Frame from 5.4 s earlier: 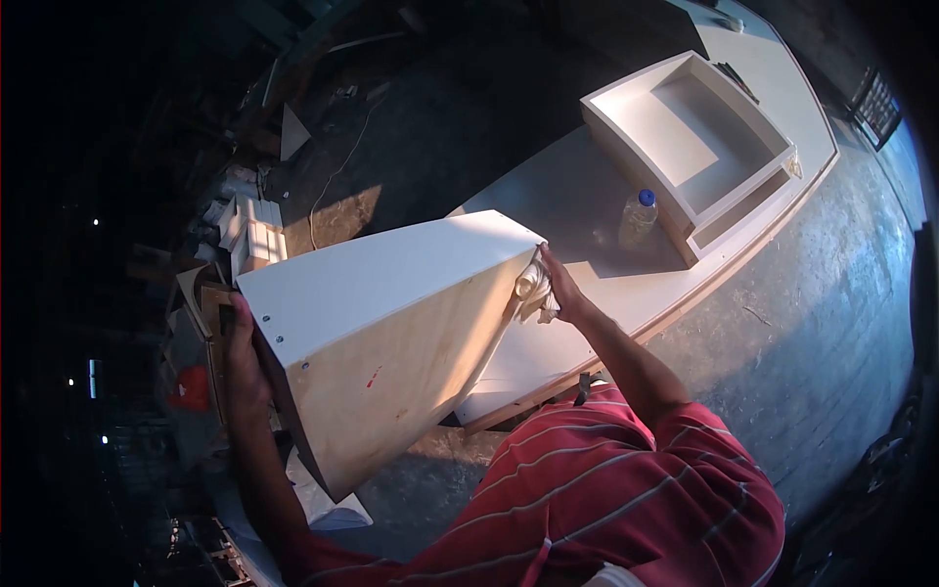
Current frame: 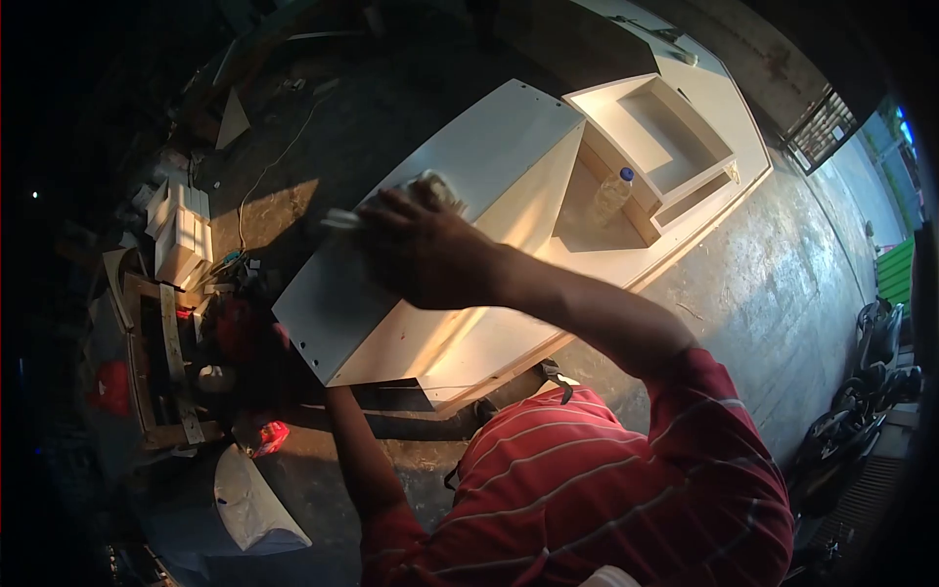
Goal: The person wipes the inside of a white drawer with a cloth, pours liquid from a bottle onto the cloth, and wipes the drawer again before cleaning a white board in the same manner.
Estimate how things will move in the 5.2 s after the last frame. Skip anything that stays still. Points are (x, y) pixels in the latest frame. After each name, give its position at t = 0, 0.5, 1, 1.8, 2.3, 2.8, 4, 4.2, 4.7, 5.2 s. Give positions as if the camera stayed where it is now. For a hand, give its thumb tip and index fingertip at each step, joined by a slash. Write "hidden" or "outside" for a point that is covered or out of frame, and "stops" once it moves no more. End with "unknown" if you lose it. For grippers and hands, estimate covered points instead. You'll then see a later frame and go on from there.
white cloth: (411, 203) (450, 126) (412, 146) (313, 288) (472, 107) (409, 206) (574, 71) (507, 103) (453, 150) (487, 108)
right hand: (385, 264)/(370, 242) (451, 173)/(431, 159) (408, 186)/(380, 176) (356, 312)/(322, 296) (463, 75)/(456, 86) (430, 220)/(385, 176) (570, 79)/(559, 55) (497, 128)/(485, 107) (489, 174)/(445, 150) (474, 134)/(462, 113)

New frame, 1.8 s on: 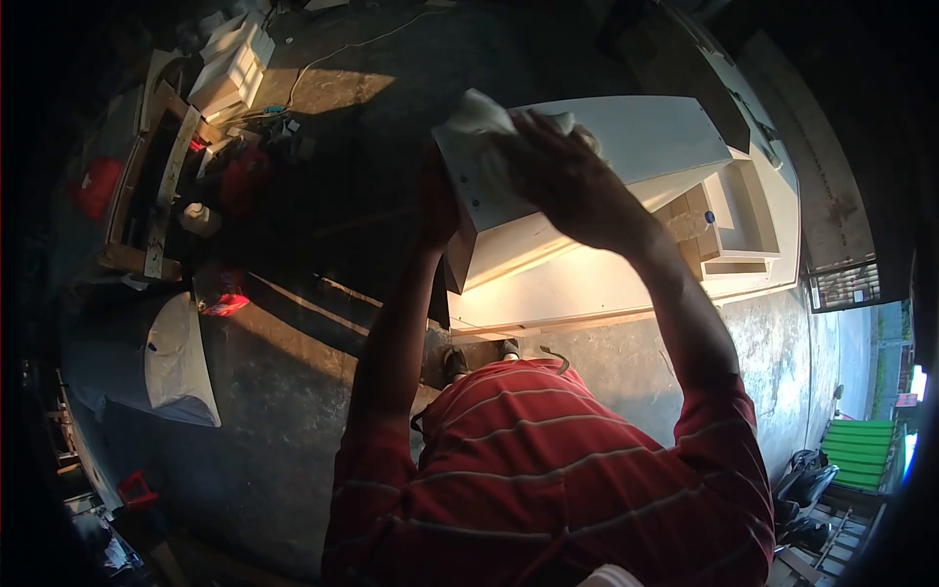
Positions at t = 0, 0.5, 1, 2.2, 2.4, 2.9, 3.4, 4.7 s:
white drawer with plywood bottom: (587, 183) (577, 192) hidden hidden hidden hidden (555, 177) (581, 174)
white cloth: (502, 135) (694, 101) (615, 131) (739, 124) (680, 111) (638, 115) (676, 105) (476, 146)
left hand: (438, 150)/(460, 136) (458, 155)/(461, 144) unknown
right hand: (529, 183)/(508, 147) (707, 80)/(689, 79) (617, 152)/(617, 96) (733, 127)/(736, 107) (663, 122)/(662, 102) (652, 150)/(633, 111) (656, 116)/(657, 95) (497, 159)/(485, 126)

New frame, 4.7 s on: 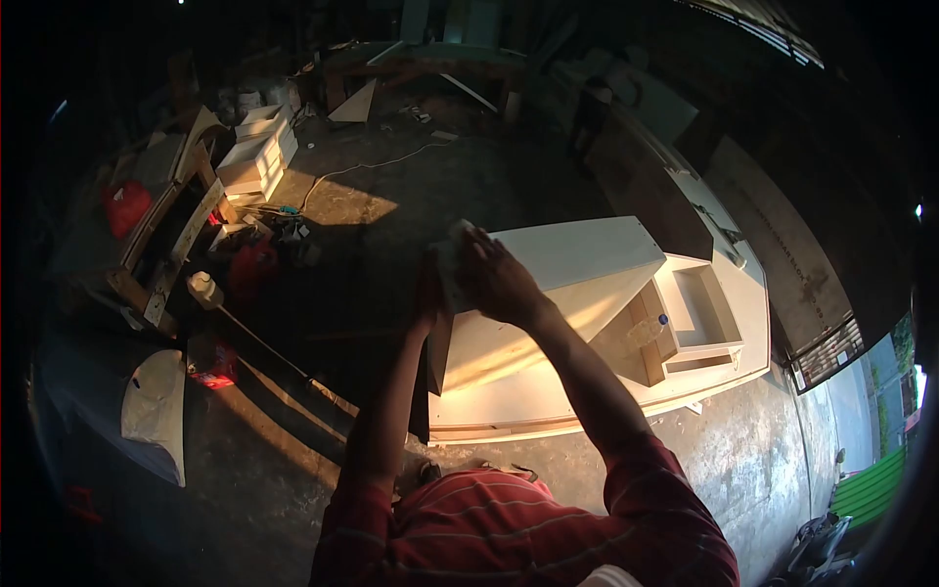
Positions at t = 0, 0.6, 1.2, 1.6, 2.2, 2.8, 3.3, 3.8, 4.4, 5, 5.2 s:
white drawer with plywood bottom: (543, 291) (537, 292) (533, 307) (539, 310) (536, 298) (536, 298) (533, 298) (535, 298) (534, 302) (523, 298) (529, 295)
white cloth: (458, 261) (639, 226) (500, 243) (486, 249) (639, 241) (583, 257) (485, 253) (534, 227) (547, 228) (618, 228) (624, 230)
left hand: (440, 263)/(441, 253) (416, 247)/(433, 253) (427, 250)/(429, 237) (437, 251)/(448, 241) (423, 260)/(421, 245) (425, 253)/(434, 245) (428, 253)/(447, 247) (430, 252)/(449, 250) (408, 255)/(437, 251) (391, 260)/(410, 257) (403, 250)/(430, 254)
right hand: (472, 272)/(465, 246) (633, 240)/(625, 218) (505, 269)/(494, 250) (499, 277)/(482, 253) (625, 250)/(616, 229) (579, 274)/(581, 264) (478, 266)/(470, 242) (520, 228)/(511, 220) (553, 233)/(533, 212) (616, 255)/(604, 228) (614, 258)/(603, 232)

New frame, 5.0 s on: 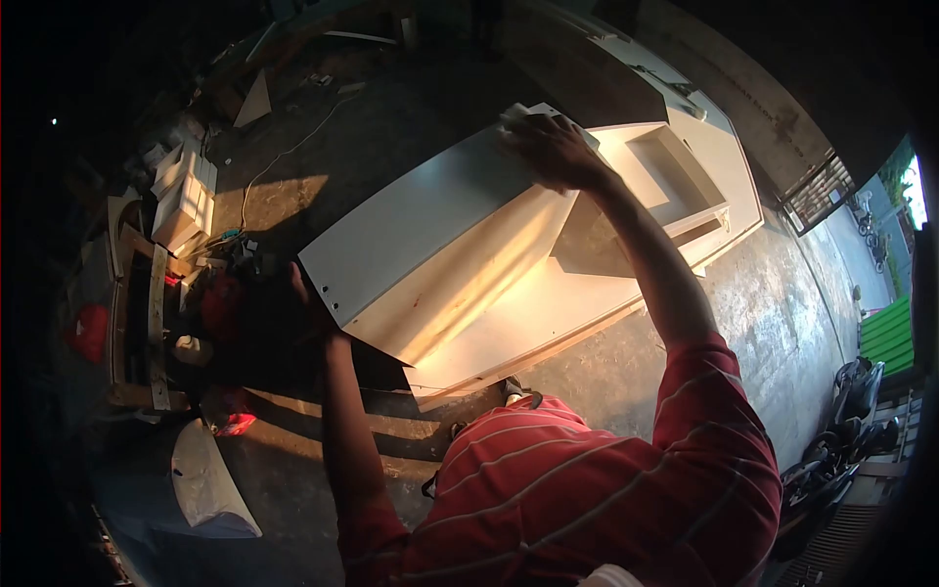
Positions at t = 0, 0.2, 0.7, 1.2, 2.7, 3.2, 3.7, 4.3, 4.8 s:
white cloth: (522, 126) (529, 128) (543, 154) (557, 151) (563, 136) (527, 129) (514, 128) (521, 125) (540, 114)
left hand: (292, 271)/(314, 254) (290, 263)/(323, 247) (304, 259)/(316, 243) (299, 259)/(323, 239) (297, 260)/(326, 244) (316, 261)/(318, 245) (306, 257)/(330, 238) (313, 259)/(316, 239) (321, 256)/(311, 240)
right hand: (532, 160)/(505, 133) (528, 165)/(502, 139) (538, 155)/(537, 146) (548, 150)/(551, 149) (563, 127)/(573, 116) (523, 129)/(515, 105) (501, 145)/(491, 126) (497, 146)/(490, 120) (527, 124)/(517, 109)

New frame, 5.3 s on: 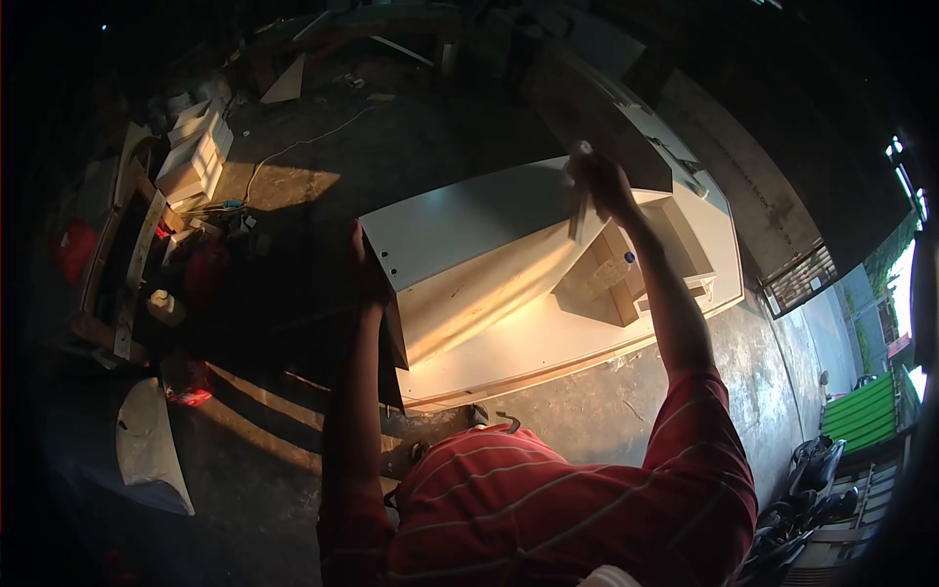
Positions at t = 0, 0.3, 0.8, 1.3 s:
white cloth: (578, 179) (601, 157) (563, 169) (372, 244)
right hand: (580, 158)/(580, 157) (591, 153)/(591, 146) (558, 177)/(551, 161) (386, 269)/(368, 235)

